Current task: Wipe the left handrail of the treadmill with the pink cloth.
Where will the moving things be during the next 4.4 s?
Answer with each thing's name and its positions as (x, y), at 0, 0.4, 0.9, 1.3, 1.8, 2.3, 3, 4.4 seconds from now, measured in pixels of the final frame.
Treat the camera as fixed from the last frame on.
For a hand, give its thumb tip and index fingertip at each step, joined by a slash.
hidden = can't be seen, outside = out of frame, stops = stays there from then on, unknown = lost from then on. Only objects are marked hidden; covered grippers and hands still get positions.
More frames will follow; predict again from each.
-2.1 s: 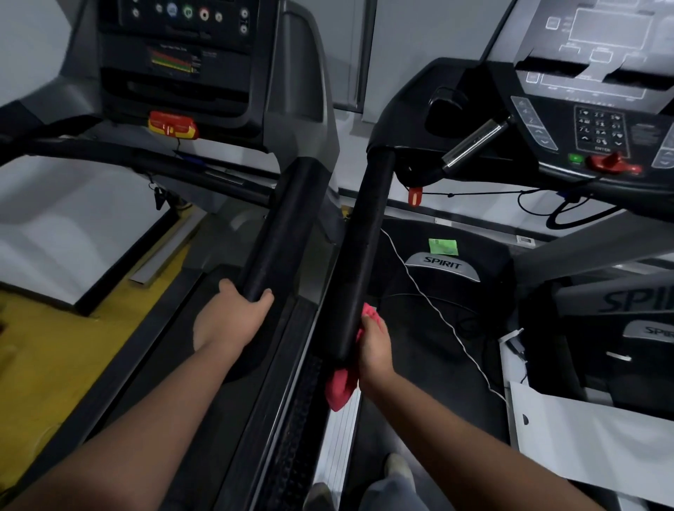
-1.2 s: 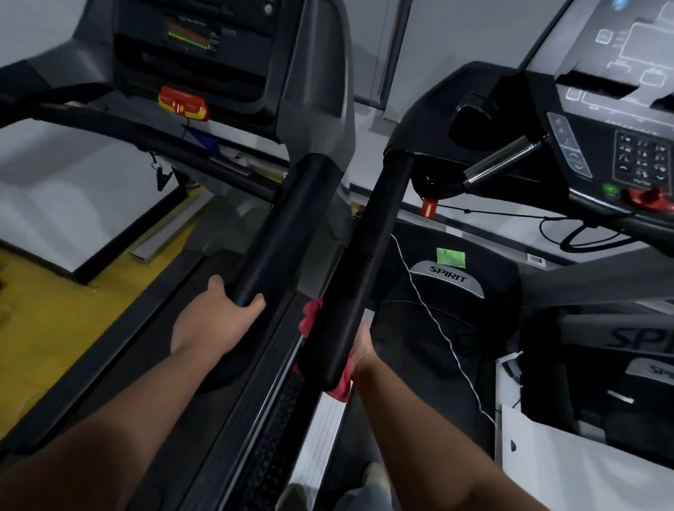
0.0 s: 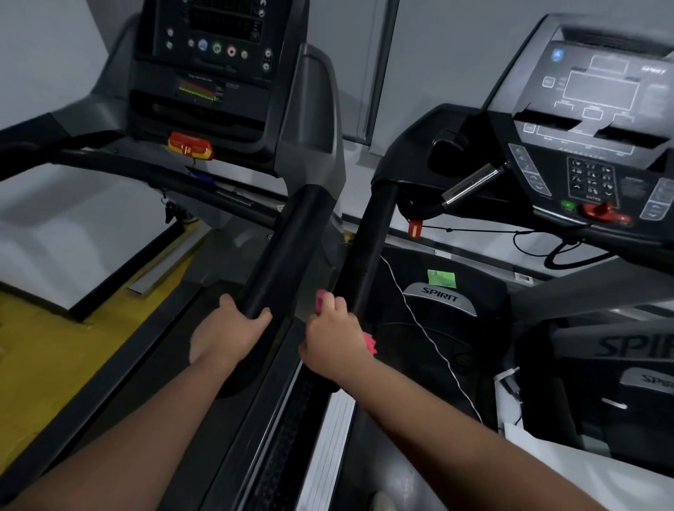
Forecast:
pink cloth: (343, 325) (334, 355) (310, 334) (331, 313) (325, 348) (326, 317) (354, 314) (350, 335)
right hand: (303, 332)/(314, 314) (318, 349)/(320, 343) (316, 344)/(306, 314) (304, 337)/(303, 320) (296, 350)/(294, 340) (299, 339)/(305, 319) (310, 316)/(311, 295) (298, 339)/(292, 325)

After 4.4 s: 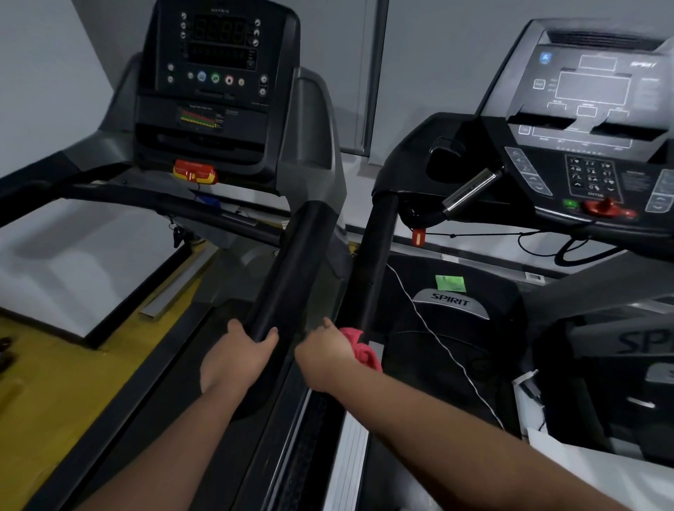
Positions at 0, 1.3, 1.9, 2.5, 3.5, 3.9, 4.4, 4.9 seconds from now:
pink cloth: (360, 349) (343, 344) (368, 333) (367, 381) (341, 330) (354, 322) (326, 312) (335, 319)
right hand: (309, 356)/(303, 341) (335, 361)/(332, 343) (357, 327)/(356, 322) (362, 337)/(352, 343) (315, 347)/(320, 333) (311, 336)/(307, 316) (331, 324)/(323, 312) (333, 321)/(334, 321)

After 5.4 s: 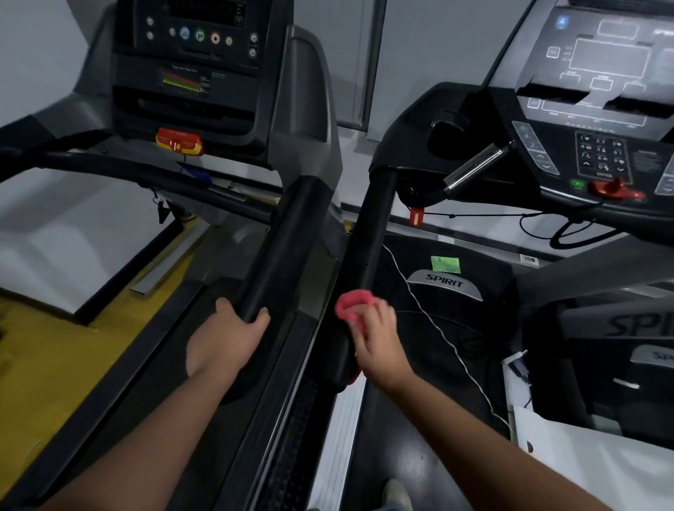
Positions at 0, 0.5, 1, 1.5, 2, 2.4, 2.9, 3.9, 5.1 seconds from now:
pink cloth: (354, 309) (364, 340) (362, 334) (360, 343) (358, 339) (364, 333) (369, 308) (368, 276) (356, 282)
left hand: (263, 304)/(234, 311) (282, 315)/(265, 294) (342, 296)/(327, 315) (344, 295)/(334, 315) (331, 297)/(317, 317) (328, 297)/(321, 327) (327, 298)/(341, 325) (324, 301)/(338, 317) (312, 322)/(321, 326)
right hand: (347, 316)/(340, 315) (366, 307)/(365, 305) (360, 300)/(356, 300) (372, 291)/(366, 290) (359, 300)/(345, 300) (368, 286)/(358, 289) (380, 262)/(378, 266) (347, 265)/(355, 259) (326, 272)/(322, 255)

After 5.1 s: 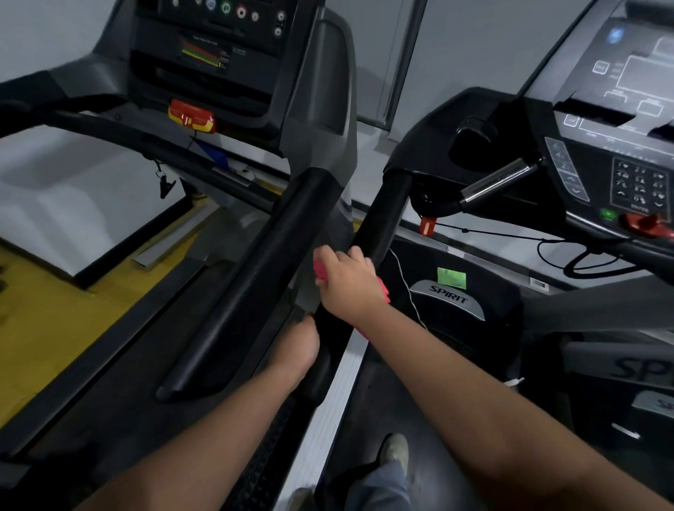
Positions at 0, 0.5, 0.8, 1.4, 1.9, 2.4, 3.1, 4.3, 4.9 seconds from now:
pink cloth: (351, 289) (347, 301) (344, 266) (342, 278) (359, 333) (350, 356) (348, 294) (350, 337) (353, 343)
left hand: (298, 323)/(308, 329) (292, 324)/(297, 320) unknown
right hand: (320, 274)/(318, 255) (316, 284)/(305, 277) (307, 301)/(310, 293) (339, 291)/(338, 276) (369, 303)/(359, 296) (362, 302)/(342, 314) (318, 294)/(330, 293) (346, 293)/(331, 290) (343, 287)/(324, 296)

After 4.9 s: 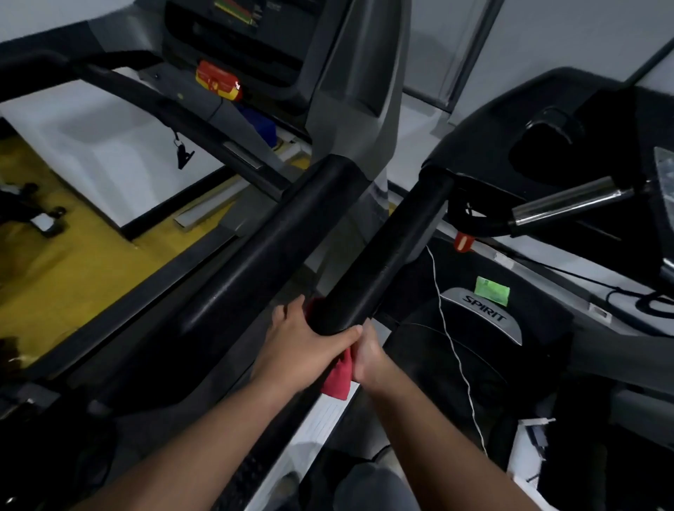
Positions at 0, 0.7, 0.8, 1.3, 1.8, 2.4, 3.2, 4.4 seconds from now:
pink cloth: (339, 373) (362, 304) (368, 304) (332, 306) (334, 322) (335, 379) (325, 394) (351, 363)
left hand: (361, 325)/(309, 290) (292, 316)/(297, 309) (288, 321)/(290, 307) (284, 304)/(291, 301) (272, 296)/(275, 293) (301, 310)/(306, 317) (334, 303)/(319, 295) (340, 281)/(318, 292)
right hand: (341, 303)/(315, 312) (328, 291)/(338, 282) (317, 286)/(323, 274) (317, 314)/(327, 304) (287, 314)/(298, 317) (368, 329)/(358, 321) (338, 322)/(315, 327) (376, 306)/(372, 310)

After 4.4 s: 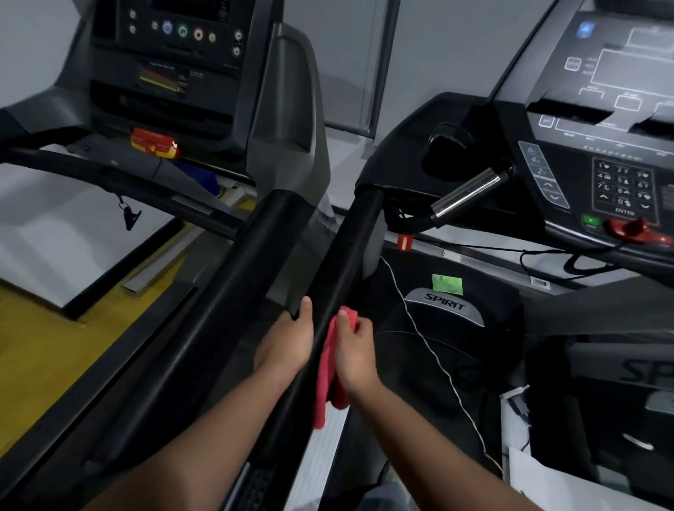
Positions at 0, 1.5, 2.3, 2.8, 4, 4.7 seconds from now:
pink cloth: (331, 365) (341, 333) (333, 341) (332, 344) (317, 291) (317, 301)
left hand: (305, 295)/(289, 311) (307, 293)/(289, 307) (308, 292)/(287, 305) (308, 292)/(289, 306) (302, 300)/(296, 316) (287, 330)/(306, 345)
right hand: (341, 308)/(339, 314) (357, 282)/(350, 292) (348, 286)/(345, 289) (349, 291)/(345, 295) (304, 293)/(303, 283) (298, 284)/(300, 278)

